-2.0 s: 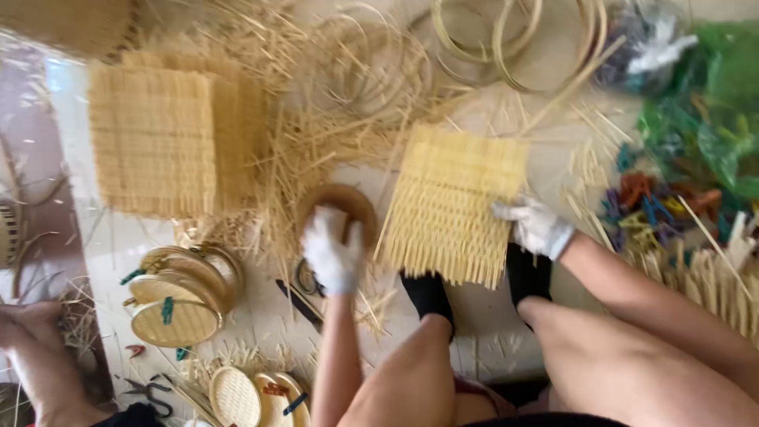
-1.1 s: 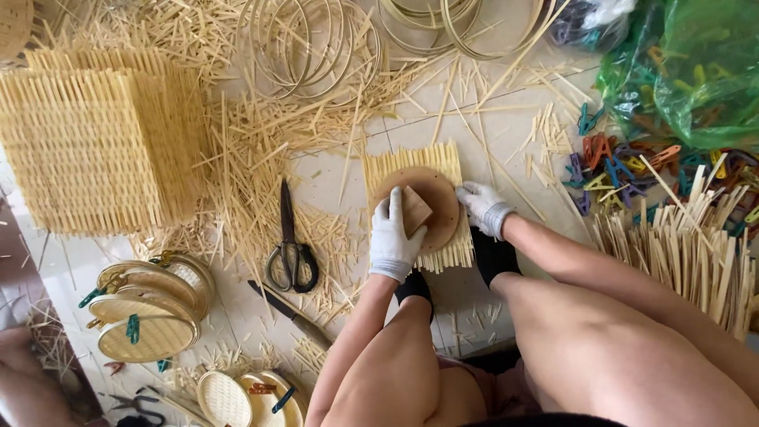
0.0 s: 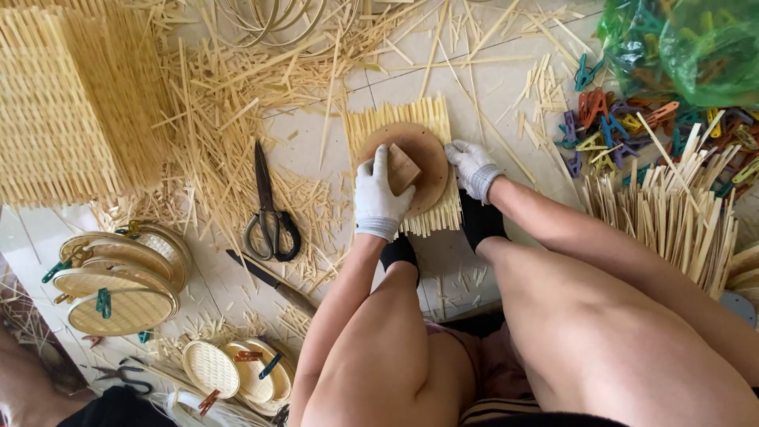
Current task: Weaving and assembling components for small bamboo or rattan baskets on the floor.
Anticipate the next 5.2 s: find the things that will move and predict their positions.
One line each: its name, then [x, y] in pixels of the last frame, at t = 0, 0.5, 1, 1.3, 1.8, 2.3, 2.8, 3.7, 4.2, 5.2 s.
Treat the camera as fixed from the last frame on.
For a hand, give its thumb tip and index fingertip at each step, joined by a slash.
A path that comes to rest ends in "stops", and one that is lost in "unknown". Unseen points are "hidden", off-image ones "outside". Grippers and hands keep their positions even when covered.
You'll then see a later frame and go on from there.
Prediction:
woven bamboo mat: [403, 166] [406, 167] [407, 167] [407, 166] [382, 151] [409, 153] [405, 148] [420, 160] [428, 167] [414, 152]
left hand: [411, 191]/[380, 144] [414, 186]/[388, 149] [415, 186]/[392, 148] [413, 187]/[390, 146] [251, 175]/[234, 157] [396, 184]/[404, 160] [406, 216]/[407, 161] [402, 216]/[418, 168] [396, 154]/[374, 115] [427, 201]/[424, 161]
right hand: [446, 146]/[441, 149] [447, 146]/[444, 144] [449, 146]/[444, 149] [443, 139]/[436, 141] [437, 153]/[416, 131] [456, 163]/[425, 164] [457, 205]/[427, 156] [461, 189]/[435, 161] [453, 166]/[418, 86] [443, 195]/[434, 146]

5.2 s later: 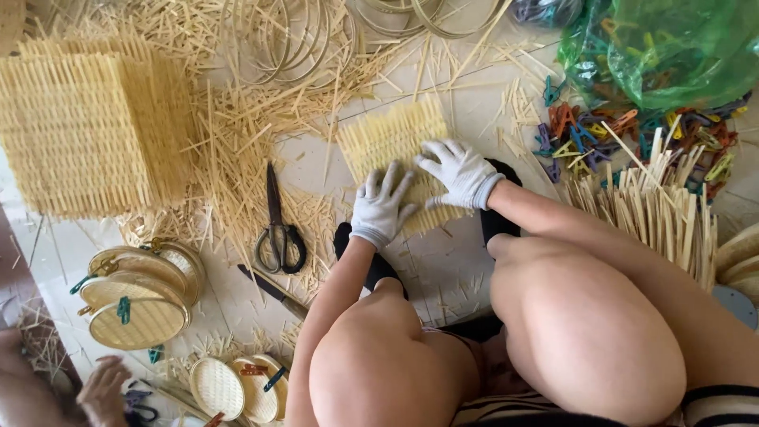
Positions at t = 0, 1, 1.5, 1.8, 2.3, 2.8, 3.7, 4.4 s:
woven bamboo mat: [401, 164] [399, 160] [410, 175] [410, 169] [403, 181] [402, 189] [401, 168] [401, 179]
bamboo hoop: [457, 7] [457, 7] [457, 7] [457, 7] [457, 7] [457, 7] [457, 7] outside
left hand: [415, 207]/[410, 171] [426, 219]/[410, 174] [433, 220]/[416, 176] [438, 223]/[418, 174] [387, 192]/[373, 180] [375, 190]/[359, 184] [378, 189]/[382, 160] [378, 190]/[381, 164]
right hand: [429, 201]/[418, 157] [432, 216]/[416, 157] [378, 165]/[377, 138] [381, 170]/[371, 129] [427, 178]/[447, 153] [431, 184]/[440, 167] [444, 62]/[448, 47] outside

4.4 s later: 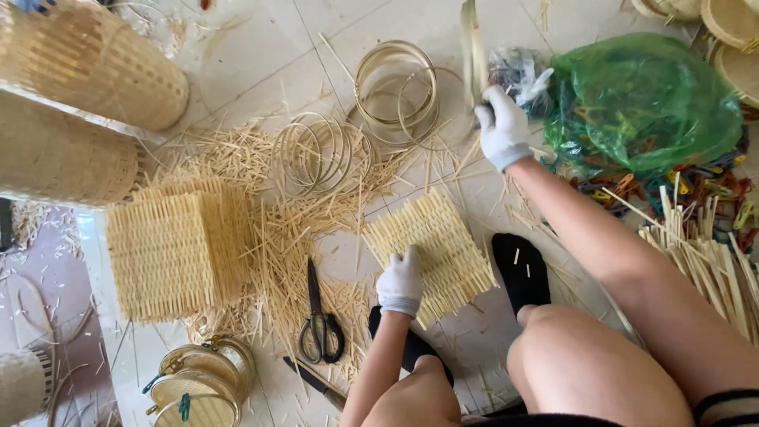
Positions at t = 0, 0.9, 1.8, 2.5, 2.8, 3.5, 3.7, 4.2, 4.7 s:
bamboo hoop: [472, 53] [310, 260] [418, 245] [422, 250] [424, 251] [425, 250] [428, 258] [438, 268] [437, 264]
thin bamboo hoop: [474, 53] [439, 117] [433, 116] stops
left hand: [409, 269]/[410, 246] [305, 306]/[313, 303] [381, 270]/[368, 251] [387, 264]/[377, 255] [390, 266]/[382, 256] [391, 264]/[381, 245] [397, 272]/[385, 253] [405, 281]/[394, 260] [404, 277]/[395, 259]
right hand: [479, 108]/[481, 104] [462, 172]/[454, 166] [445, 217]/[443, 209] [447, 222]/[445, 214] [447, 225]/[446, 213] [451, 225]/[450, 213] [453, 229]/[451, 219] [468, 241]/[466, 232] [465, 240]/[463, 229]

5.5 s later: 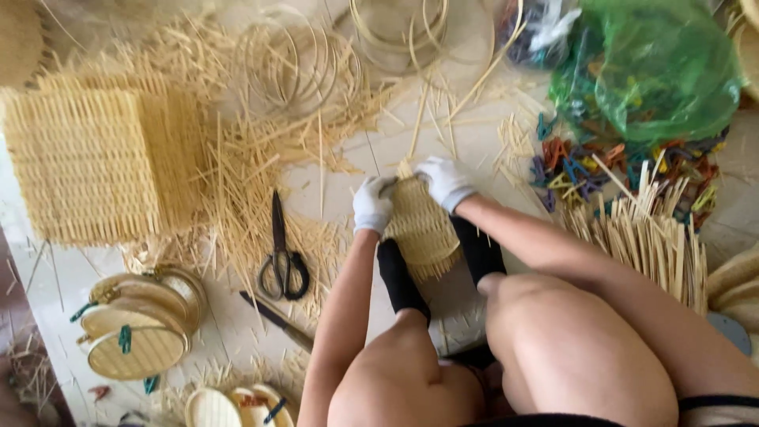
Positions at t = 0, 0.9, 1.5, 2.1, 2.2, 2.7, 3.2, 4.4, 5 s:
woven bamboo mat: [421, 223] [425, 223] [423, 228] [424, 227] [423, 225] [436, 205] [433, 217] [427, 220] [428, 227]
bamboo hoop: [421, 219] [425, 218] [422, 221] [423, 221] [422, 219] [433, 199] [433, 217] [426, 220] [428, 225]
left hand: [390, 187]/[393, 178] [388, 184]/[391, 180] [380, 205]/[378, 191] [384, 200]/[386, 191] [382, 200]/[385, 193] [179, 285]/[213, 273] [449, 253]/[455, 255] [399, 191]/[402, 181] [394, 192]/[398, 171]
right hand: [421, 173]/[416, 172] [403, 169]/[413, 176] [400, 175]/[398, 159] [395, 174]/[407, 179] [393, 173]/[405, 179] [385, 179]/[386, 174] [374, 212]/[397, 211] [422, 179]/[416, 176] [417, 182]/[424, 168]

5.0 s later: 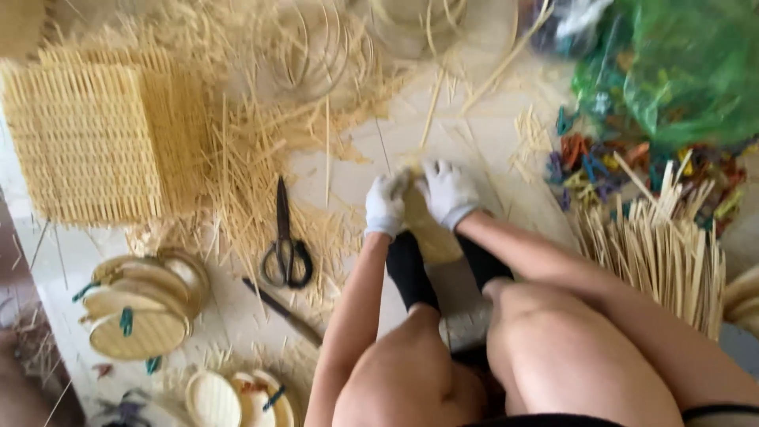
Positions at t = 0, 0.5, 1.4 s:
left hand: [396, 184]/[401, 162] [404, 182]/[409, 173] [391, 203]/[390, 190]
right hand: [420, 174]/[428, 160] [414, 168]/[420, 173] [393, 180]/[401, 183]

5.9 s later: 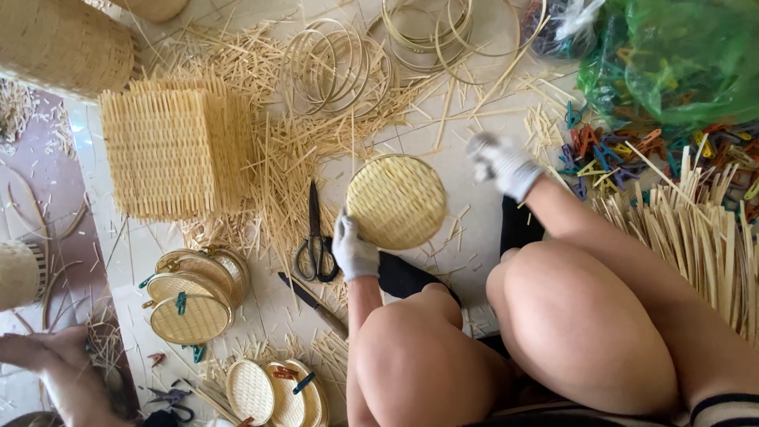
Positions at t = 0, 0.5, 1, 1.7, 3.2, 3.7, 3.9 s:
woven bamboo mat: hidden hidden [448, 167] [435, 160] [440, 172] [432, 177] [423, 182]
round wooden mold with block handle: hidden hidden [449, 166] [435, 159] [439, 171] [432, 176] [423, 178]
large black scissors: [315, 238] [315, 238] [315, 238] [315, 238] [329, 234] [368, 288] [377, 281]
right hand: [474, 146]/[475, 146] [473, 158]/[465, 165] [448, 182]/[452, 136] [424, 182]/[420, 141] [541, 222]/[553, 233] [470, 183]/[463, 183] [453, 191]/[450, 184]

